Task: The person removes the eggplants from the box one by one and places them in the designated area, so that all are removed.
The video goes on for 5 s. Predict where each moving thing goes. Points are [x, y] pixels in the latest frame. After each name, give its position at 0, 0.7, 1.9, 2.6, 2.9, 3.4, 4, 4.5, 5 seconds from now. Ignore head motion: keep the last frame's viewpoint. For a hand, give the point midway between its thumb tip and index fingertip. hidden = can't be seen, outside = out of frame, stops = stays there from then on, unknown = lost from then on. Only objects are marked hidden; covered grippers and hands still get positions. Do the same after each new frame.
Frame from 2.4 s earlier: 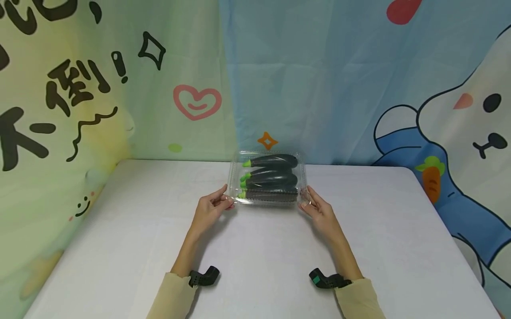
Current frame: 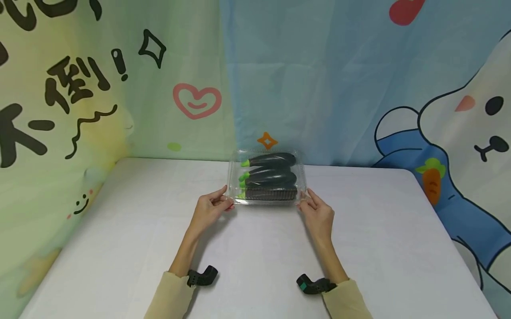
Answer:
left hand: [237, 192] [235, 191] [235, 180] [238, 177] [238, 173] stops
right hand: [311, 193] [308, 192] [308, 186] [307, 181] [307, 178] [306, 175] [276, 172] [266, 173] [257, 188]

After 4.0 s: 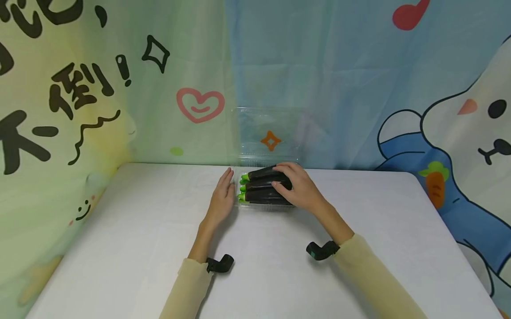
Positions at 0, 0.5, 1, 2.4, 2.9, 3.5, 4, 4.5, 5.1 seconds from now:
dark purple eggplant: [270, 191] [270, 191] [271, 190] [270, 189] [271, 186] [277, 180] [285, 179] [297, 175] [312, 177]
right hand: [279, 176] [269, 177] [260, 193] [256, 195] [262, 185] [269, 182] [283, 173] [297, 168] [314, 171]

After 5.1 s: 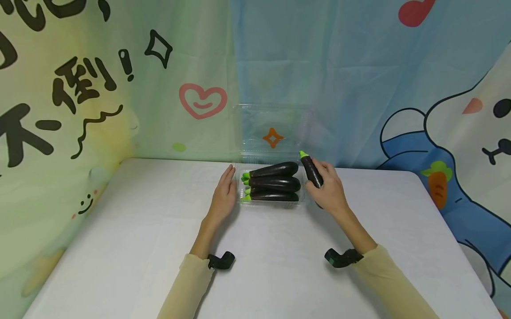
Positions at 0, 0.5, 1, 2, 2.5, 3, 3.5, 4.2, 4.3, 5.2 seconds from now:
dark purple eggplant: [314, 175] [320, 173] [323, 173] [324, 178] [321, 180] [321, 182] stops
right hand: [316, 169] [322, 168] [327, 169] [327, 172] [325, 175] [324, 177] [323, 176] [324, 176] [324, 176] [308, 167]

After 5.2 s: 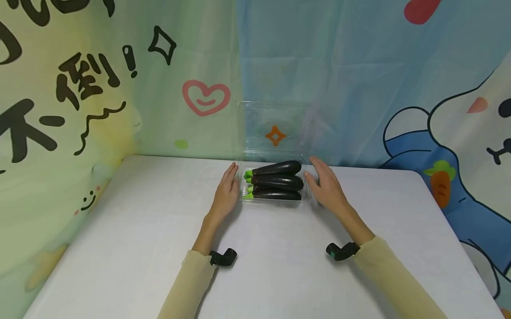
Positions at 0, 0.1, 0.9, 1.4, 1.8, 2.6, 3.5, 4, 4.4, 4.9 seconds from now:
dark purple eggplant: [276, 182] [276, 182] [276, 180] [275, 179] [275, 179] [275, 179] [291, 173] [312, 175] [329, 178] [343, 182]
right hand: [311, 165] [306, 167] [275, 179] [270, 182] [267, 183] [269, 181] [290, 172] [310, 168] [327, 171] [344, 178]

